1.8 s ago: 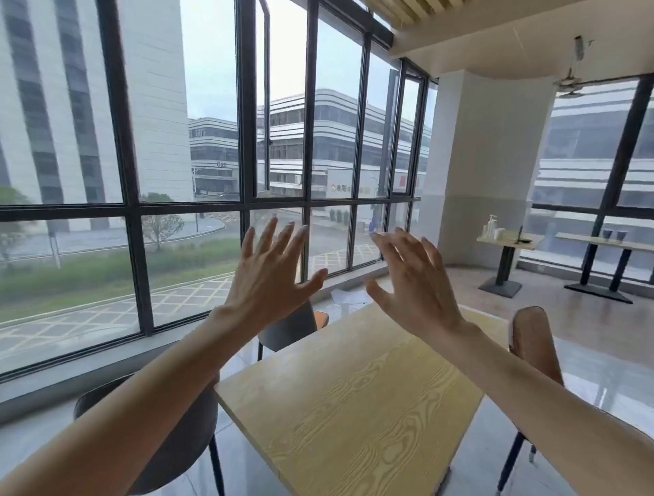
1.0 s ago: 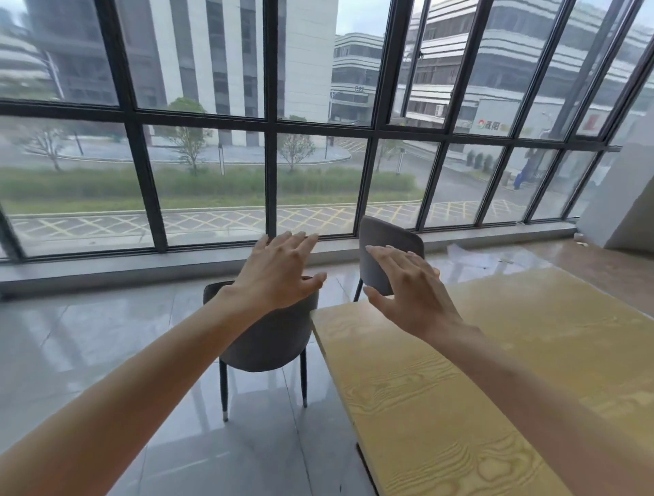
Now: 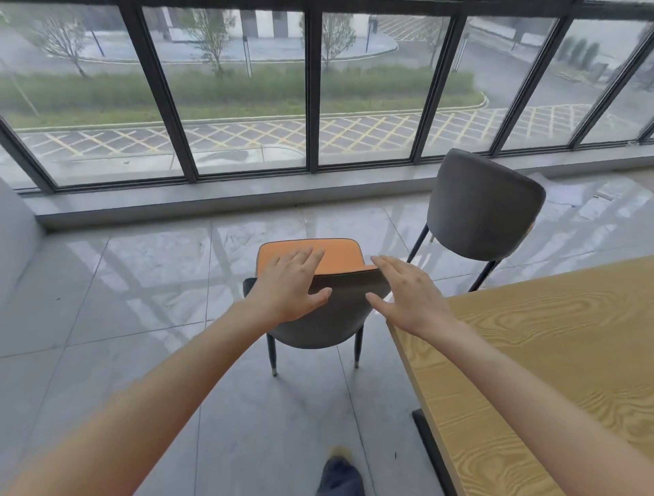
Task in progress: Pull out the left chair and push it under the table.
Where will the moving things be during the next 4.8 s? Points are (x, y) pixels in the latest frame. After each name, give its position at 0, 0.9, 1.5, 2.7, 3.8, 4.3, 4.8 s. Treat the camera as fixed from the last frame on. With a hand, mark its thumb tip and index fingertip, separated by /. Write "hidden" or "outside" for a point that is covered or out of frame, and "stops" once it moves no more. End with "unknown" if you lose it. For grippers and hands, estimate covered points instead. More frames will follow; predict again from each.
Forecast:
orange and gray chair: (312, 297) (315, 289) (309, 263) (317, 211) (322, 185) (322, 189) (324, 208)
left hand: (331, 282)/(323, 239) (327, 286)/(321, 264) (308, 242)/(307, 227) (305, 171)/(309, 165) (301, 143)/(308, 138) (282, 146)/(293, 141) (264, 155)/(279, 153)
right hand: (365, 288)/(370, 250) (357, 294)/(350, 271) (332, 255)/(330, 233) (324, 181)/(326, 166) (315, 147)/(324, 144) (292, 150)/(304, 149) (269, 161)/(285, 165)

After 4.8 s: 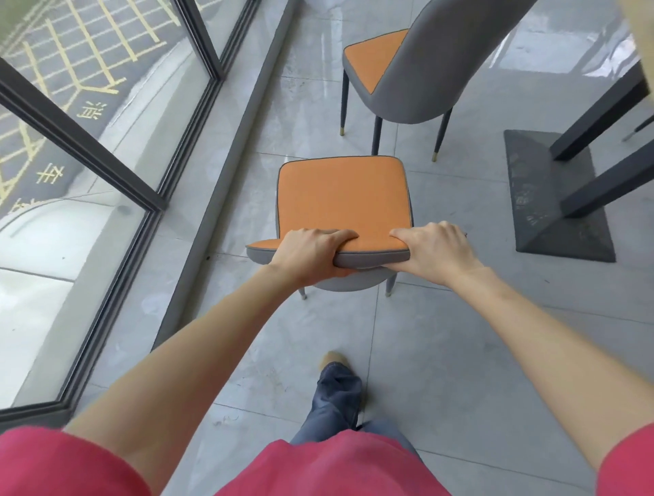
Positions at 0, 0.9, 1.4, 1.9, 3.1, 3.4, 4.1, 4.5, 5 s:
orange and gray chair: (342, 217) (420, 315) (429, 259) (444, 187) (518, 70) (510, 60) (468, 61) (445, 69) (476, 65)
left hand: (353, 264)/(355, 232) (401, 354)/(412, 321) (397, 299)/(411, 280) (419, 214)/(433, 199) (495, 84)/(508, 74) (492, 77)/(504, 69) (436, 65)/(450, 61) (411, 64)/(429, 58) (446, 59)/(460, 54)
right hand: (378, 260)/(389, 234) (430, 375)/(456, 343) (440, 327)/(462, 308) (455, 241)/(476, 226) (519, 110)/(541, 102) (514, 103)/(535, 97) (442, 99)/(459, 99) (415, 94)/(433, 96) (448, 90)/(467, 91)

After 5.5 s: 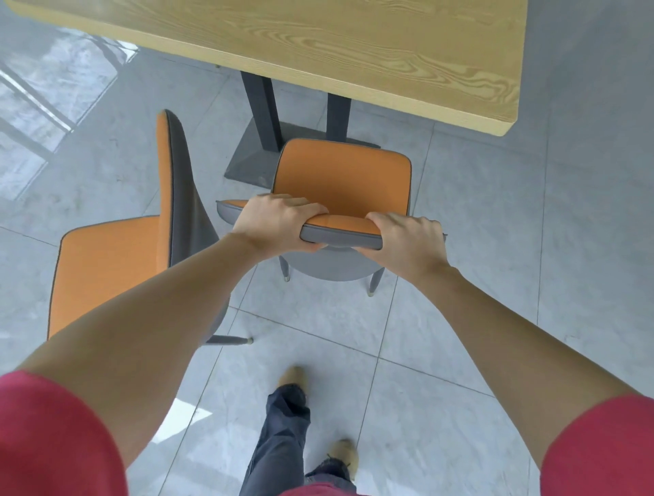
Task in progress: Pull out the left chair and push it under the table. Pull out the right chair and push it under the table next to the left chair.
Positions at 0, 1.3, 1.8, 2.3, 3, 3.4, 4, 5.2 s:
orange and gray chair: (143, 256) (143, 256) (143, 256) (143, 256) (143, 256) (157, 271) (161, 267) (1, 284)
left hand: (321, 230)/(322, 210) (296, 230)/(297, 220) (294, 229)/(297, 217) (297, 236)/(296, 198) (200, 239)/(150, 196) (212, 238)/(151, 213) (180, 244)/(151, 208) outside
right hand: (356, 242)/(375, 224) (331, 245)/(347, 219) (336, 243)/(346, 221) (320, 246)/(327, 185) (216, 220)/(182, 168) (194, 216)/(142, 182) (177, 206)/(153, 205) outside

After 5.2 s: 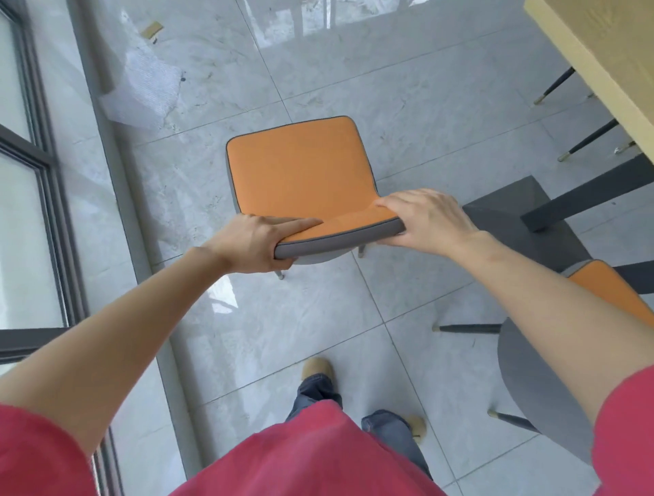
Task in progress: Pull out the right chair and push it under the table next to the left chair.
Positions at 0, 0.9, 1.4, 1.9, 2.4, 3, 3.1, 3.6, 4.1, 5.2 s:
orange and gray chair: (307, 189) (294, 99) (296, 85) (288, 112) (296, 162) (350, 219) (362, 221) (387, 218) (423, 210) (540, 175)
left hand: (291, 250)/(317, 216) (274, 151)/(291, 120) (276, 142)/(294, 111) (253, 160)/(279, 135) (252, 191)/(285, 182) (298, 238)/(336, 239) (307, 236)/(345, 239) (313, 229)/(347, 234) (352, 214)/(384, 222) (471, 170)/(507, 172)
right hand: (370, 236)/(370, 200) (360, 141)/(360, 122) (357, 130)/(355, 112) (328, 177)/(340, 164) (308, 244)/(331, 243) (344, 309)/(364, 314) (352, 312)/(372, 318) (382, 327)/(393, 323) (413, 303)/(426, 308) (529, 250)/(551, 243)

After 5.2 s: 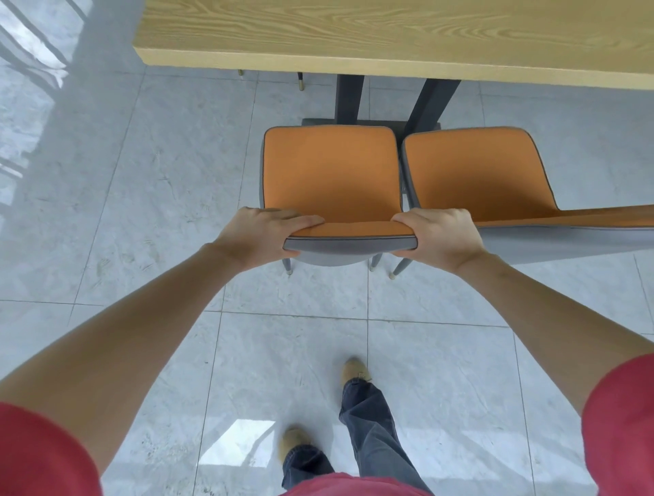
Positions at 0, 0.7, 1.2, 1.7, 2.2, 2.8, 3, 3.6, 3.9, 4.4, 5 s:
orange and gray chair: (490, 199) (490, 199) (490, 199) (490, 199) (487, 200) (477, 194) (479, 193) (480, 205) (480, 205) (482, 205) (465, 176)
left hand: (290, 245)/(312, 219) (324, 249)/(322, 216) (407, 246)/(406, 195) (466, 239)/(455, 196) (446, 227)/(437, 213) (444, 229)/(438, 215) (444, 231)/(439, 216) (446, 235)/(442, 218) (443, 242)/(438, 222) (447, 247)/(435, 229) (384, 216)/(358, 211)
right hand: (394, 244)/(399, 226) (384, 243)/(386, 205) (452, 246)/(456, 188) (566, 244)/(567, 189) (567, 233)/(562, 206) (533, 217)/(539, 197) (533, 218)/(538, 197) (527, 236)/(530, 220) (525, 235)/(532, 219) (523, 238)/(523, 212) (426, 205)/(415, 164)

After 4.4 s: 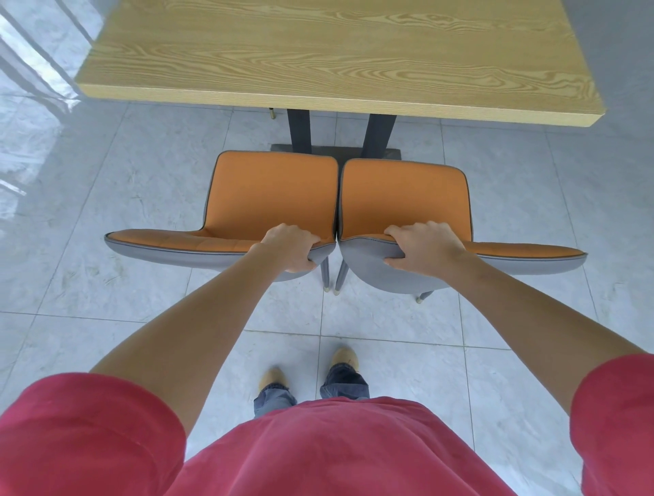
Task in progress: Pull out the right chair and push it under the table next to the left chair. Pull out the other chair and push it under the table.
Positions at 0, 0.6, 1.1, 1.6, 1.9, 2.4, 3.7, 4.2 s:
orange and gray chair: (409, 225) (420, 199) (420, 199) (420, 199) (420, 199) hidden hidden hidden
left hand: (315, 257)/(312, 242) (241, 227)/(230, 224) (57, 232)/(46, 214) outside outside outside outside outside
right hand: (379, 250)/(385, 227) (278, 219)/(275, 184) (112, 218)/(107, 180) (36, 208)/(32, 171) (10, 163)/(8, 128) outside outside outside

